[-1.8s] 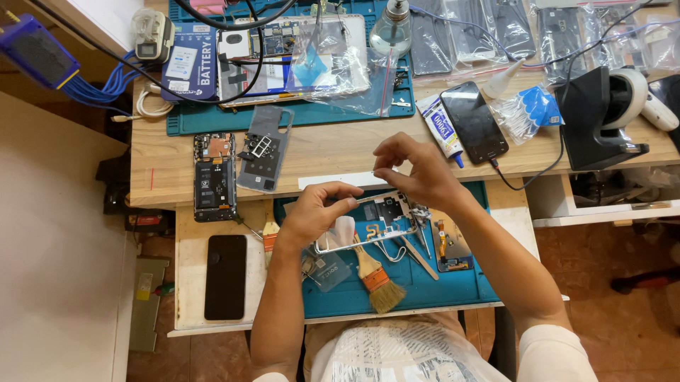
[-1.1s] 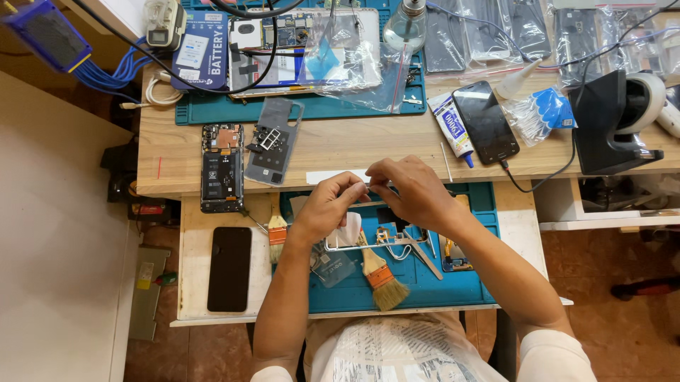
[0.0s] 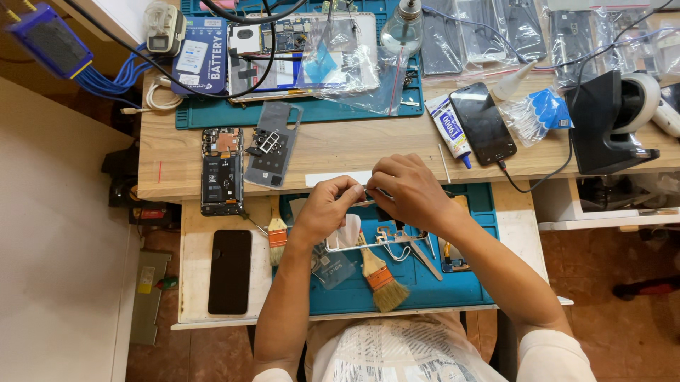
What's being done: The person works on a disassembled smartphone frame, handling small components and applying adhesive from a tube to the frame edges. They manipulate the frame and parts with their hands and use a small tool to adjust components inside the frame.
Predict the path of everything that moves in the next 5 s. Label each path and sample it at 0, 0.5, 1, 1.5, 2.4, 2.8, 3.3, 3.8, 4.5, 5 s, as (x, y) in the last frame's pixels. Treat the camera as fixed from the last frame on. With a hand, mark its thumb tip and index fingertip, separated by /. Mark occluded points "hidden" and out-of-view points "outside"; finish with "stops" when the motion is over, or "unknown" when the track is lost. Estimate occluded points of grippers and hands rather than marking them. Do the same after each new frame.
silver smartphone frame: (374, 224) (368, 216) (368, 215) (369, 216) (372, 217) (373, 218) (374, 219) (382, 219) (393, 233) (391, 248)
left hand: (361, 186)/(368, 196) (358, 195)/(360, 181) (362, 197)/(366, 188) (361, 199)/(366, 192) (363, 202)/(367, 194) (361, 201)/(365, 193) (363, 198)/(367, 191) (370, 200)/(374, 189) (408, 223)/(411, 215) (411, 227)/(417, 229)
right hand: (372, 188)/(375, 190) (385, 191)/(389, 193) (390, 186)/(392, 190) (385, 189)/(393, 191) (388, 190)/(387, 190) (388, 190)/(388, 189) (387, 192)/(390, 191) (415, 191)/(409, 192) (431, 202)/(423, 201) (426, 214)/(415, 210)

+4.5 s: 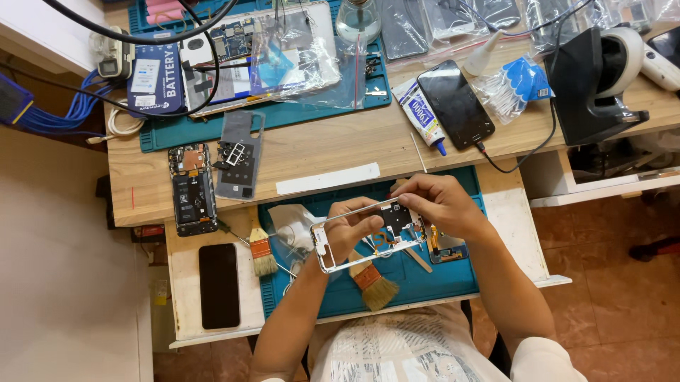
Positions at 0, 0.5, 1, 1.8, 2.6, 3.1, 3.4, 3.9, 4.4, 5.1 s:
silver smartphone frame: (368, 233) (363, 251) (361, 264) (349, 255) (349, 253) (348, 255) (351, 266) (360, 287) stops
small piece of clear tape: hidden hidden hidden hidden (641, 121) (627, 128) (547, 167) (382, 248) (381, 262) (381, 265)
left hand: (381, 221)/(386, 211) (381, 227)/(387, 229) (377, 239)/(385, 242) (360, 227)/(367, 231) (358, 228)/(364, 225) (357, 229)/(365, 231) (368, 242)/(375, 241) (381, 264)/(386, 266) (383, 265)/(389, 269) (383, 268)/(390, 272)
right hand: (402, 197)/(394, 197) (396, 211)/(385, 209) (394, 222)/(385, 223) (612, 123)/(604, 123) (650, 116)/(654, 116) (629, 125)/(634, 132) (650, 153)/(652, 142) (395, 249)/(365, 222) (388, 256)/(350, 231) (390, 256)/(346, 226)

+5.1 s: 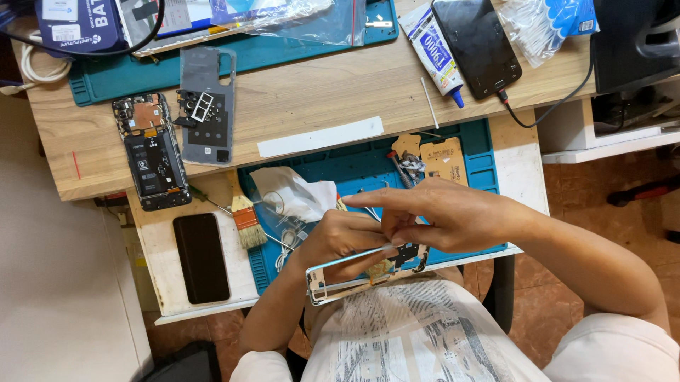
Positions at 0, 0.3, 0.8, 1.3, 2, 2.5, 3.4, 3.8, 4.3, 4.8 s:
silver smartphone frame: (367, 271) (367, 270) (367, 272) (368, 272) (362, 263) (363, 270) (363, 279) (360, 281) (357, 285) (355, 288)
left hand: (392, 247)/(399, 251) (391, 246)/(398, 252) (395, 247)/(402, 251) (391, 243)/(400, 248) (387, 240)/(396, 241) (393, 247)/(399, 247) (395, 258)/(404, 251) (388, 264)/(404, 253) (383, 265)/(396, 258) (390, 265)/(383, 255)
right hand: (400, 233)/(347, 200) (398, 233)/(346, 196) (396, 239)/(346, 194) (388, 237)/(350, 186) (404, 240)/(394, 223) (402, 242)/(400, 240) (410, 259)/(408, 249) (409, 263)/(403, 251) (406, 258)/(395, 249) (407, 263)/(401, 255)

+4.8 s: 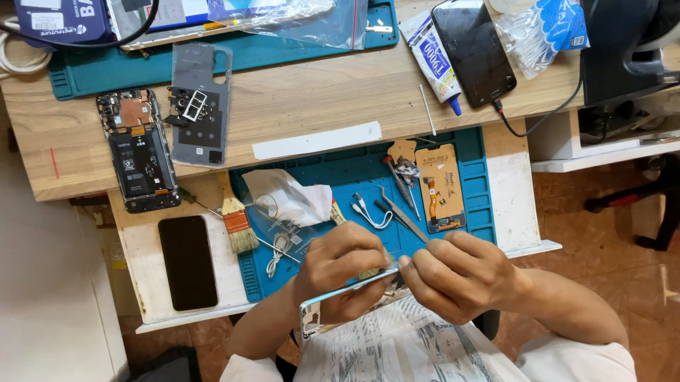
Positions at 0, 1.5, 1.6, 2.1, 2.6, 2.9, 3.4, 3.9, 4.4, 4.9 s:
silver smartphone frame: (359, 297) (363, 235) (371, 219) (349, 208) (344, 193) (332, 210) (322, 184) (321, 184) (325, 189) (352, 204)
left hand: (395, 274)/(389, 265) (331, 208)/(325, 167) (285, 199)/(278, 158) (350, 245)/(303, 175) (381, 258)/(292, 174) (360, 296)/(293, 169) (312, 219)/(294, 180) (312, 217)/(293, 182) (318, 220)/(296, 180) (278, 207)/(265, 163)
right hand: (411, 272)/(405, 264) (422, 209)/(403, 183) (432, 198)/(411, 171) (435, 188)/(388, 141) (364, 274)/(339, 172) (344, 284)/(338, 184) (348, 235)/(371, 167) (346, 235)/(365, 162) (348, 242)/(365, 163) (411, 270)/(356, 189)

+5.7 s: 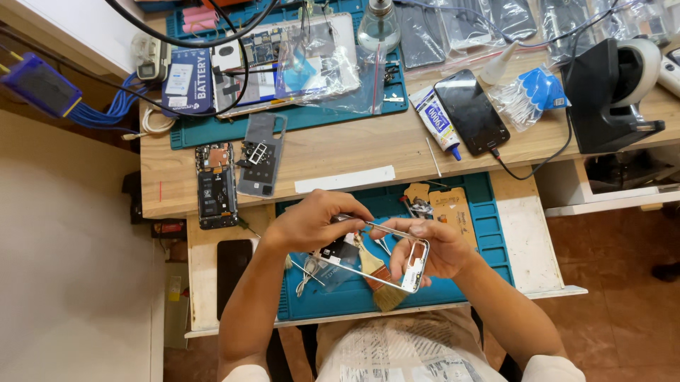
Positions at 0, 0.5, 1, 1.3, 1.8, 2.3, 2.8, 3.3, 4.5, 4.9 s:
silver smartphone frame: (370, 253) (380, 229) (387, 238) (386, 240) (385, 235) (357, 229) (368, 231) (357, 238) (316, 217) (356, 252)
white and blue T9000 glue tube: (436, 120) (436, 120) (436, 120) (436, 120) (436, 120) (437, 118) (415, 134) (353, 194) (330, 179) (347, 195)
small blue glue cap: (456, 154) (456, 154) (456, 154) (456, 154) (456, 154) (457, 151) (455, 167) (398, 199) (410, 169) (402, 113)
left hand: (362, 221)/(372, 221) (356, 208)/(367, 206) (374, 215)/(378, 219) (372, 216)/(376, 220) (365, 214)/(376, 213) (337, 207)/(347, 200) (352, 206)/(358, 191) (338, 178)/(363, 220) (294, 173)/(336, 202) (337, 186)/(359, 226)
right hand: (415, 230)/(375, 233) (420, 265)/(417, 188) (423, 255)/(426, 185) (421, 261)/(425, 187) (416, 262)/(429, 182) (450, 155)/(463, 138) (447, 168)/(452, 160) (399, 197)/(393, 193) (405, 172)/(402, 166) (366, 204)/(354, 170)

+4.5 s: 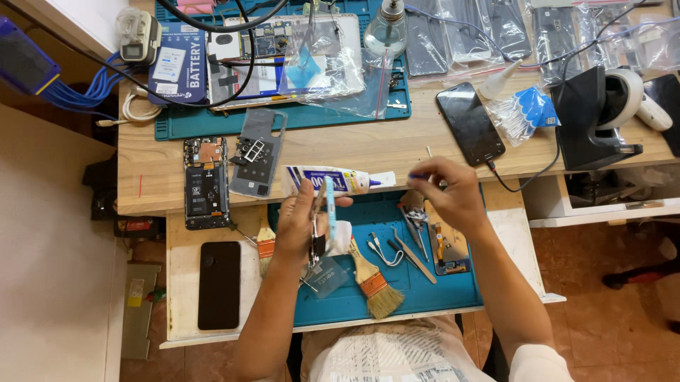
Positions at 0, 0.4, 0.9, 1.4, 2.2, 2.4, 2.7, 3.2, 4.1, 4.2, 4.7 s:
silver smartphone frame: (323, 221) (366, 258) (390, 251) (396, 258) stops
white and blue T9000 glue tube: (338, 181) (354, 198) (513, 160) (452, 224) (437, 221) (436, 222) (436, 221) (438, 224) stops
small blue glue cap: (418, 175) (410, 119) stops
left hand: (303, 174)/(344, 206) (349, 189)/(368, 231) (369, 224)/(381, 218) (377, 235)/(391, 232) (375, 236)/(390, 235) stops
right hand: (411, 178)/(409, 172) (374, 208)/(360, 173) (481, 176)/(480, 163) (430, 240)/(433, 228) (422, 237)/(419, 225) (421, 238)/(416, 226) (424, 236)/(418, 224) (425, 241)/(418, 227) stops

